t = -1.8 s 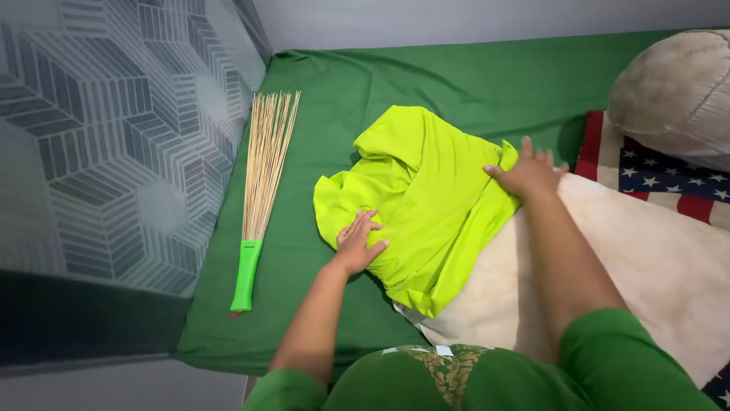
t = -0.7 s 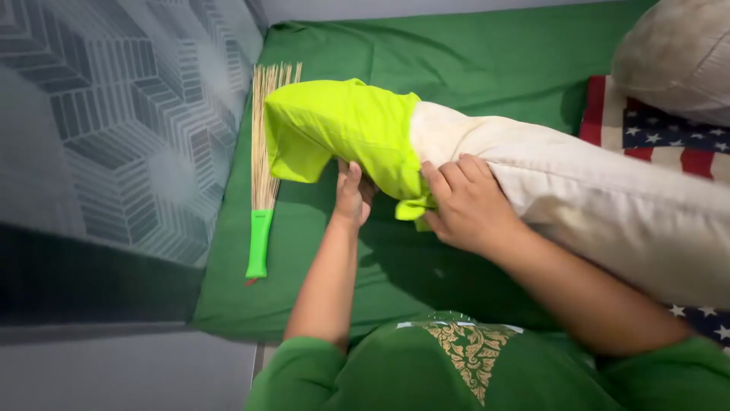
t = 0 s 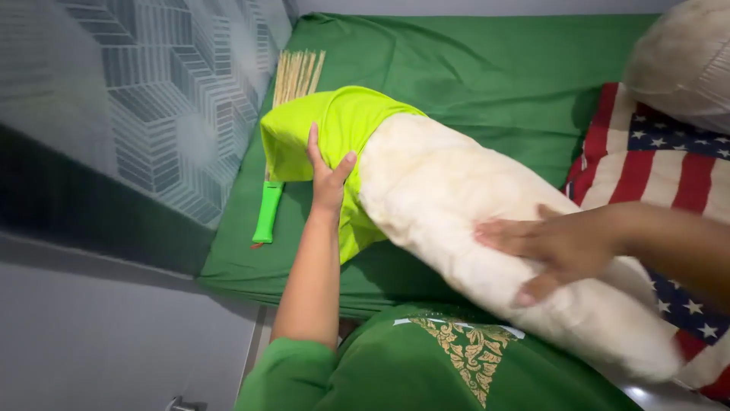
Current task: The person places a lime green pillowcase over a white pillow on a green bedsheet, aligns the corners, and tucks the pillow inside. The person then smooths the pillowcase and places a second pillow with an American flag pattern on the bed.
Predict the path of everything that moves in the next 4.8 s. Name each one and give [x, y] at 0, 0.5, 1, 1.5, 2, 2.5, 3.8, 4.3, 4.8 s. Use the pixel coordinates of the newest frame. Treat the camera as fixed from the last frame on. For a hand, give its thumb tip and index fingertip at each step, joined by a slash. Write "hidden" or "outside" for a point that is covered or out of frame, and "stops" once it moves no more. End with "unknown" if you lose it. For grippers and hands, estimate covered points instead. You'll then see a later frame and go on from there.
lime green pillowcase: [336, 126] [333, 143] [359, 100] [372, 120] [375, 135] [398, 132] [390, 139] [383, 138] [380, 130]
white pillow: [479, 211] [446, 234] [459, 205] [472, 216] [475, 211] [481, 225] [480, 221] [475, 224] [461, 224]
left hand: [355, 155]/[313, 125] [347, 212]/[314, 169] [347, 181]/[336, 164] [365, 176]/[366, 182] [416, 215]/[404, 224] [385, 214]/[381, 183] [350, 192]/[329, 174] [379, 217]/[373, 196] [355, 199]/[352, 192]
right hand: [520, 301]/[474, 231] [428, 200]/[444, 191] [447, 139]/[465, 145] [435, 186]/[447, 183] [418, 164]/[402, 141] [444, 197]/[459, 200] [438, 207]/[433, 191] [465, 166]/[496, 140] [475, 186]/[488, 187]

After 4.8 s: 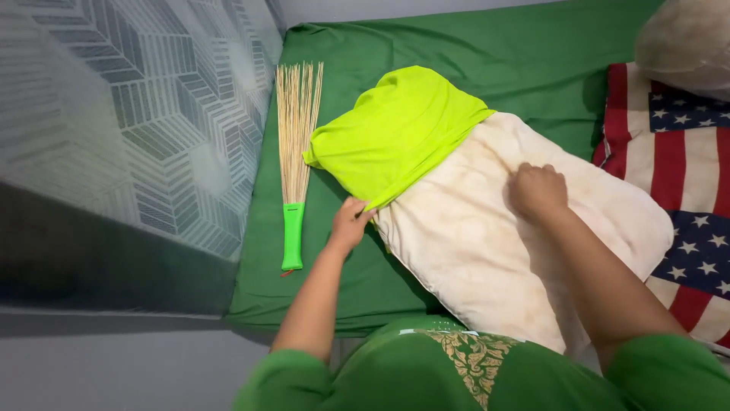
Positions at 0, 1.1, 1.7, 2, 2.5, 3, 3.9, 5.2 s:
lime green pillowcase: [399, 135] [409, 133] [409, 137] [411, 144] [412, 136] [411, 123] [410, 133] [420, 132]
white pillow: [496, 223] [506, 218] [512, 213] [510, 216] [499, 211] [509, 197] stops
left hand: [380, 209]/[375, 202] [432, 206]/[425, 181] [456, 216]/[463, 200] [445, 204]/[445, 203] [390, 157]/[386, 162] [391, 156]/[388, 157] [390, 181]/[386, 184] [374, 187]/[373, 190]
right hand: [507, 182]/[519, 181] [489, 182]/[481, 167] [498, 134]/[491, 128] [533, 154]/[531, 158] [447, 151]/[454, 136] [409, 150]/[408, 154] [420, 174]/[419, 166] [407, 172]/[423, 173]

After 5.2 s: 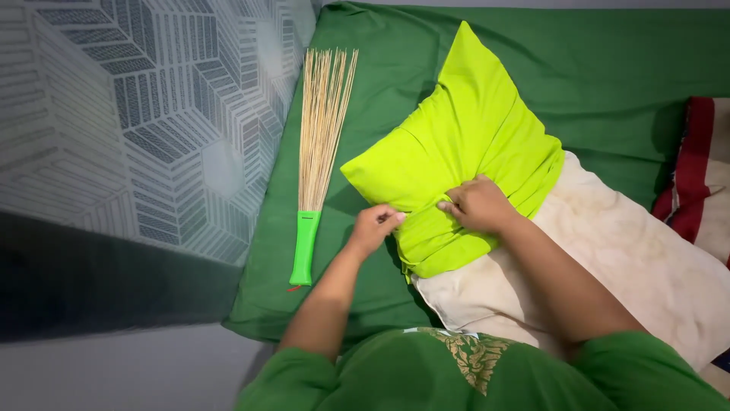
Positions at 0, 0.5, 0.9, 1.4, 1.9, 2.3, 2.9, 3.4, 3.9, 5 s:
lime green pillowcase: [462, 160] [447, 161] [444, 162] [451, 168] [450, 165] [455, 178] [452, 171] [468, 163] [456, 175] [464, 186]
white pillow: [559, 251] [562, 249] [570, 243] [572, 251] [533, 252] [533, 253] [541, 249] [569, 263] [543, 258] [556, 267]
left hand: [401, 212]/[398, 215] [416, 200]/[413, 185] [432, 205]/[430, 206] [435, 151]/[422, 125] [455, 182]/[457, 165] [451, 167]/[451, 156] [435, 157]/[418, 136] [433, 80]/[415, 73] [445, 119]/[426, 115] [450, 158]/[422, 130]
right hand: [441, 203]/[458, 206] [471, 171]/[457, 157] [468, 150]/[469, 146] [490, 165]/[488, 165] [495, 125]/[491, 122] [508, 134]/[506, 145] [524, 136]/[536, 138] [567, 140]/[554, 146] [537, 82]/[540, 76] [540, 72]/[544, 79]

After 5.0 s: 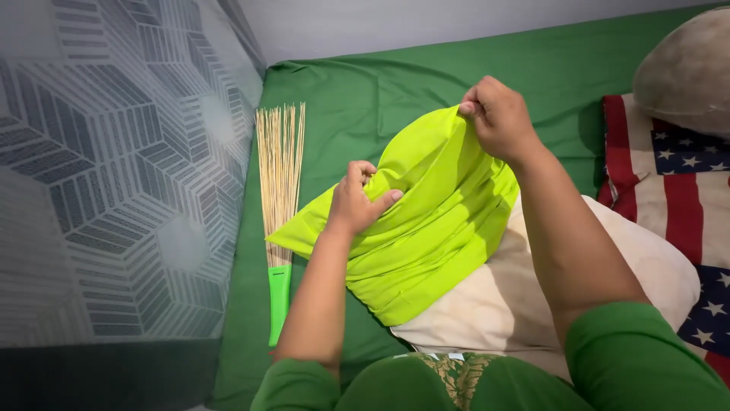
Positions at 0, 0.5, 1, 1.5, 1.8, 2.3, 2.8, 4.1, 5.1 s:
lime green pillowcase: [420, 217] [412, 222] [413, 215] [400, 202] [395, 200] [398, 213] [411, 150] [426, 182] [422, 174]
white pillow: [519, 280] [510, 269] [511, 266] [510, 271] [514, 276] [513, 284] [445, 260] [451, 295] [447, 280]
left hand: [400, 195]/[370, 172] [412, 192]/[399, 171] [408, 186]/[388, 165] [398, 227]/[389, 201] [423, 310]/[401, 277] [430, 361]/[392, 314] [358, 251]/[349, 238] [398, 271]/[385, 271] [353, 262]/[352, 250]
right hand: [462, 105]/[468, 109] [483, 131]/[484, 130] [489, 139]/[491, 130] [484, 193]/[475, 181] [469, 224]/[459, 215] [540, 225]/[571, 200] [544, 217]/[542, 225] [499, 254]/[499, 239] [519, 190]/[529, 184]

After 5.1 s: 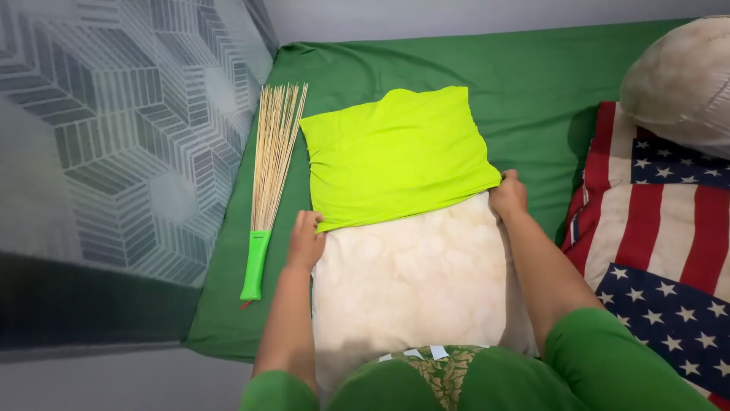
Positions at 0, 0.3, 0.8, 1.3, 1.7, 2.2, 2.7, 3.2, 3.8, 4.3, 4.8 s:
lime green pillowcase: [397, 158] [399, 160] [398, 169] [396, 177] [391, 179] [390, 173] [389, 171] [421, 70] [292, 101] [281, 135] [318, 149]
white pillow: [408, 260] [410, 262] [412, 272] [406, 295] [411, 296] [411, 300] [413, 273] [450, 213] [341, 185] [310, 218] [365, 232]
left hand: [322, 232]/[322, 221] [320, 233]/[317, 227] [316, 251]/[316, 246] [360, 243]/[364, 239] [393, 292]/[384, 262] [367, 279]/[363, 270] [353, 290]/[328, 262] [394, 224]/[377, 195] [320, 212]/[310, 185] [197, 266]/[204, 224] [306, 286]/[279, 252]
right hand: [492, 183]/[504, 179] [497, 198]/[498, 191] [497, 219]/[503, 206] [416, 268]/[420, 261] [420, 250]/[417, 238] [432, 265]/[434, 252] [464, 225]/[470, 216] [435, 154]/[448, 140] [412, 200]/[408, 171] [398, 216]/[413, 211] [431, 184]/[444, 181]

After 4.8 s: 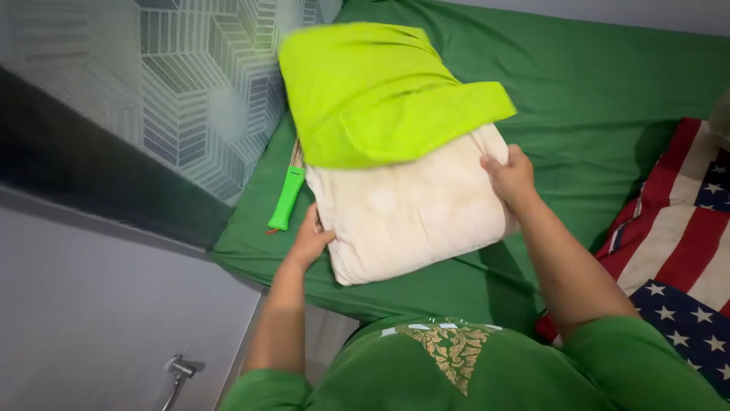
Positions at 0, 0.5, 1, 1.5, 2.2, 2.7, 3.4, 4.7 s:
lime green pillowcase: [376, 97] [381, 99] [388, 118] [392, 129] [383, 107] [382, 108] [366, 113] [360, 104]
white pillow: [401, 192] [412, 202] [420, 239] [414, 243] [409, 207] [410, 198] [419, 197] [423, 196]
left hand: [333, 229]/[314, 191] [365, 176]/[374, 163] [395, 235]/[389, 192] [358, 234]/[365, 221] [296, 159]/[286, 151] [339, 174]/[342, 166] [341, 212]/[344, 200] [346, 194]/[338, 180]
right hand: [480, 160]/[494, 160] [471, 171]/[493, 143] [467, 184]/[469, 184] [484, 198]/[485, 189] [495, 126]/[507, 107] [392, 285]/[386, 230] [404, 276]/[377, 245] [366, 167]/[358, 159]

